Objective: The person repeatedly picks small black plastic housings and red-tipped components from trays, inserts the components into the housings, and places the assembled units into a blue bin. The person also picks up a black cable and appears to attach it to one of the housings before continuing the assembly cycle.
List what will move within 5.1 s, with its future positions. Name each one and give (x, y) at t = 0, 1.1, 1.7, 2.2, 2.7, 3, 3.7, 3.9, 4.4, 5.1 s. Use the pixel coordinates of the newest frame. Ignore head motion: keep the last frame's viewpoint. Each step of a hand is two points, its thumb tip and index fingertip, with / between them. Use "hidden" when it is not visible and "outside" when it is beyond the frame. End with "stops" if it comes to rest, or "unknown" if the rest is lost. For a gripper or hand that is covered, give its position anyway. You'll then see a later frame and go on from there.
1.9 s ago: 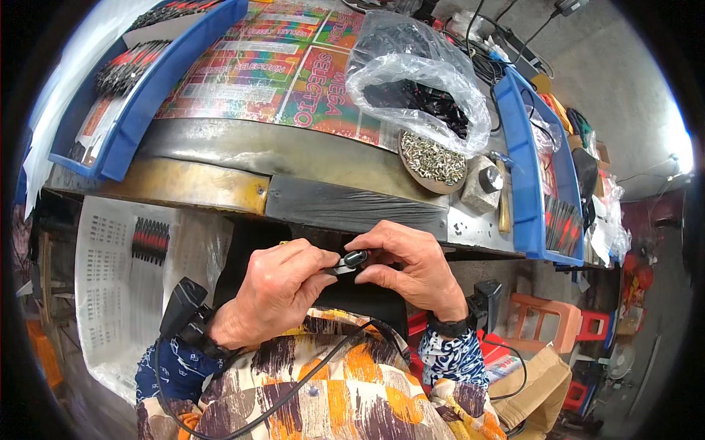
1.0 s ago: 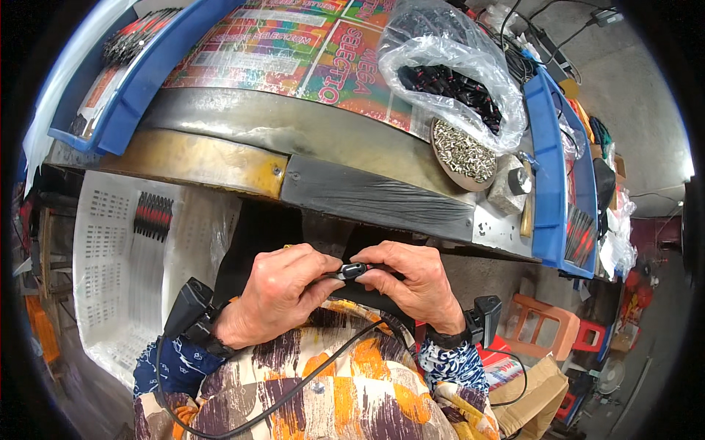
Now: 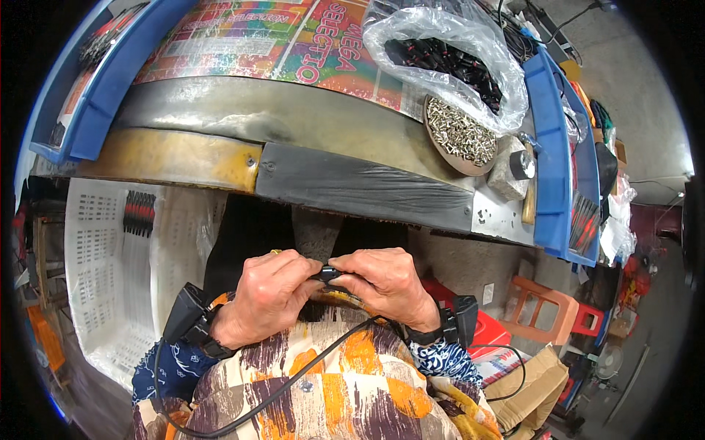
black and red snips with black end housing: (325, 273) (321, 277) (323, 265) (346, 250) (350, 226) (347, 220) (340, 225) (339, 227) (347, 237) (347, 240)
left hand: (314, 283)/(313, 270) (312, 284)/(311, 270) (316, 272)/(314, 256) (336, 261)/(339, 238) (335, 237)/(341, 215) (332, 231)/(338, 208) (326, 233)/(331, 215) (329, 241)/(328, 223) (333, 249)/(336, 229) (334, 250)/(331, 236)
right hand: (337, 279)/(337, 264) (331, 284)/(329, 268) (333, 273)/(332, 252) (355, 261)/(355, 235) (446, 176)/(454, 153) (440, 173)/(448, 152) (449, 168)/(454, 163) (449, 167)/(455, 163) (376, 237)/(388, 225) (363, 249)/(368, 227)

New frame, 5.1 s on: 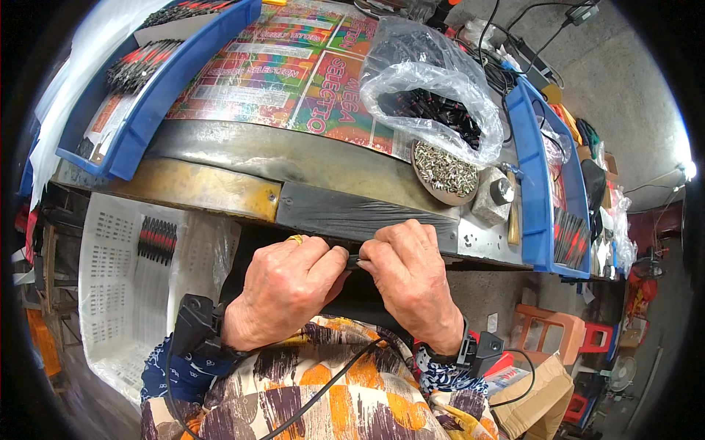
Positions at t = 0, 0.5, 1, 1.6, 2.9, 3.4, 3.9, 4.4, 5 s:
black and red snips with black end housing: (351, 262) (351, 261) (356, 256) (359, 258) (367, 253) (366, 252) (363, 243) (355, 240) (353, 246)
left hand: (340, 271)/(338, 258) (337, 271)/(338, 258) (334, 272)/(344, 250) (332, 272)/(344, 251) (346, 267)/(355, 246) (354, 267)/(360, 245) (348, 253)/(354, 236) (340, 252)/(345, 236) (339, 256)/(341, 241)
right hand: (364, 269)/(368, 250) (361, 267)/(365, 253) (362, 254)/(368, 243) (359, 261)/(357, 250) (366, 256)/(368, 244) (369, 253)/(371, 247) (438, 201)/(441, 185) (429, 202)/(434, 185) (435, 197)/(438, 190)

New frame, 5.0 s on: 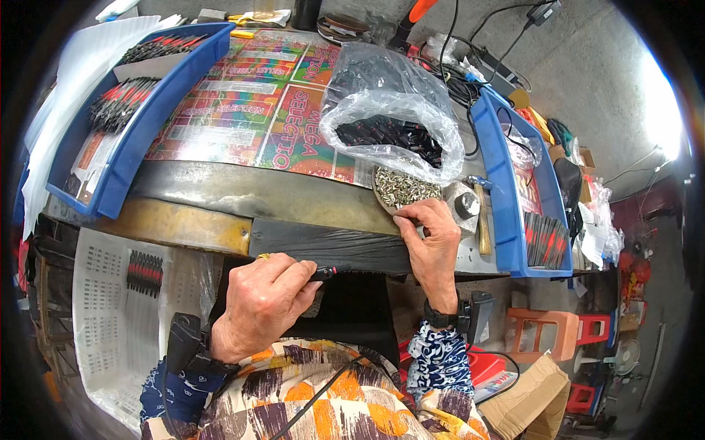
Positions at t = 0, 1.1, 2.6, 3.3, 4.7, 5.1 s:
black and red snips with black end housing: (323, 273) (322, 282) (326, 276) (327, 283) (315, 294) (314, 294)
left hand: (311, 283)/(310, 269) (314, 294)/(311, 280) (302, 293)/(310, 271) (314, 295)/(315, 278) (319, 305)/(311, 294) (321, 297)/(309, 304)
right hand: (400, 218)/(402, 212) (335, 291)/(339, 280) (325, 284)/(327, 257) (336, 280)/(333, 270) (333, 284)/(323, 282) (322, 291)/(316, 285)

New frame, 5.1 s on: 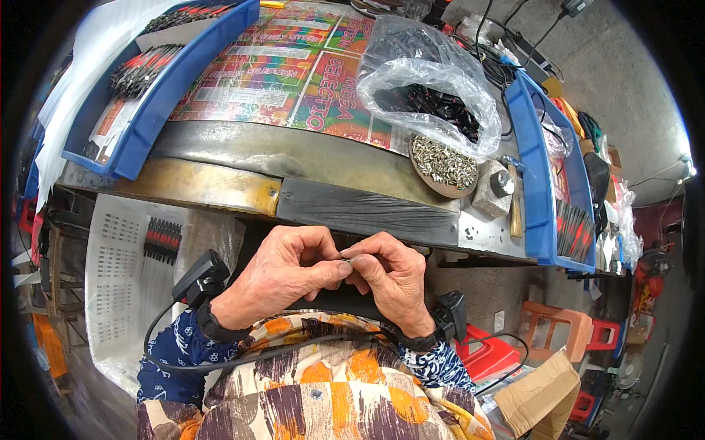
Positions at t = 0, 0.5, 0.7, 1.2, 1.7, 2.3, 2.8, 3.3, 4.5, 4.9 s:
black and red snips with black end housing: (342, 262) (341, 264) (340, 264) (342, 260) (343, 260) (344, 254) (347, 253) (306, 70) (332, 10) (328, 10)
left hand: (349, 265)/(335, 272) (350, 268)/(337, 275) (349, 270)/(336, 276) (353, 264)/(341, 269) (351, 266)/(338, 270) (352, 257)/(340, 266) (354, 264)/(348, 246) (290, 80)/(298, 68) (318, 9)/(327, 4) (314, 10)/(323, 4)
right hand: (352, 258)/(345, 252) (348, 261)/(346, 257) (350, 259)/(345, 257) (354, 255)/(348, 252) (352, 253)/(347, 254) (353, 247)/(350, 248) (368, 236)/(361, 236) (408, 210)/(407, 193) (389, 256)/(392, 223) (393, 249)/(388, 219)

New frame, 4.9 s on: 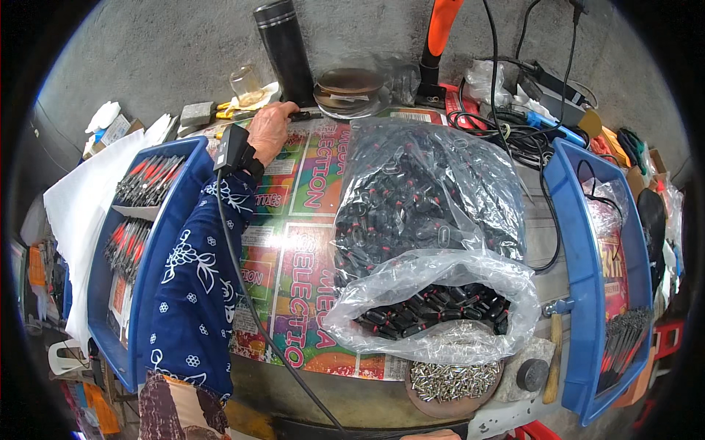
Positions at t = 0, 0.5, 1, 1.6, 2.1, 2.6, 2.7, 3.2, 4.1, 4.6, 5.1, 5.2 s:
black and red snips with black end housing: (301, 115) (286, 125) stops
dark metal snip blade with red grip: hidden hidden hidden hidden hidden hidden (149, 221) (145, 302) (261, 416) (280, 426) outside outside
dark metal snip blade with red grip: hidden hidden hidden hidden hidden hidden hidden hidden hidden (598, 338) (582, 391) (520, 435)
left hand: (286, 120)/(294, 107) (279, 130)/(286, 121) (121, 215)/(123, 215) (159, 234)/(155, 233) (160, 234)/(160, 236) (150, 235)/(149, 235) (145, 230)/(144, 232) (158, 326)/(149, 310) (254, 422)/(267, 405) (280, 425)/(282, 415) outside outside
right hand: outside outside (399, 430)/(392, 421) (380, 439)/(384, 428) outside/(403, 429) (498, 420)/(506, 398) (518, 414)/(525, 391) (596, 372)/(600, 362) (604, 324)/(609, 308) (597, 335)/(606, 333) (568, 396)/(579, 392) (504, 434)/(521, 430)

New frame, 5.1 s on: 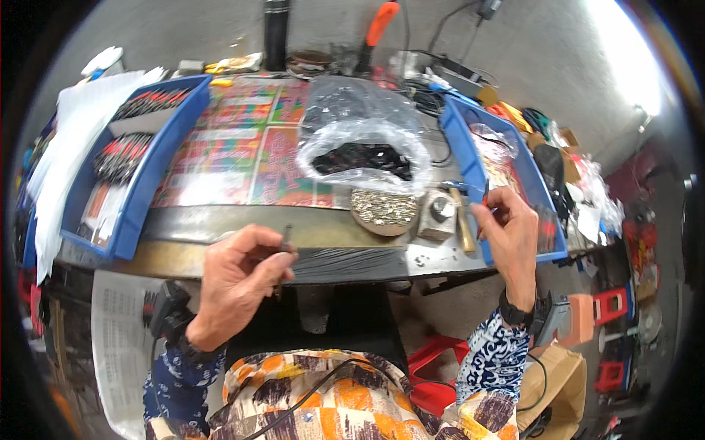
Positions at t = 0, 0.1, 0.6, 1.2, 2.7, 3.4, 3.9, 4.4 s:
dark metal snip blade with red grip: (283, 260) (286, 267) (298, 299) (310, 299) (317, 240) (316, 197) (317, 204) (308, 294)
dark metal snip blade with red grip: (485, 207) (447, 229) (324, 296) (319, 298) (331, 239) (329, 198) (329, 204) (314, 295)
left hand: (284, 256)/(285, 250) (289, 264)/(291, 258) (300, 288)/(304, 280) (308, 292)/(312, 287) (319, 227)/(325, 224) (322, 178)/(326, 176) (323, 186)/(326, 182) (325, 275)/(326, 276)
right hand: (475, 209)/(485, 212) (433, 226)/(446, 229) (313, 309)/(307, 265) (307, 308)/(304, 265) (313, 252)/(314, 199) (309, 205)/(310, 155) (310, 211)/(311, 162) (329, 261)/(324, 247)

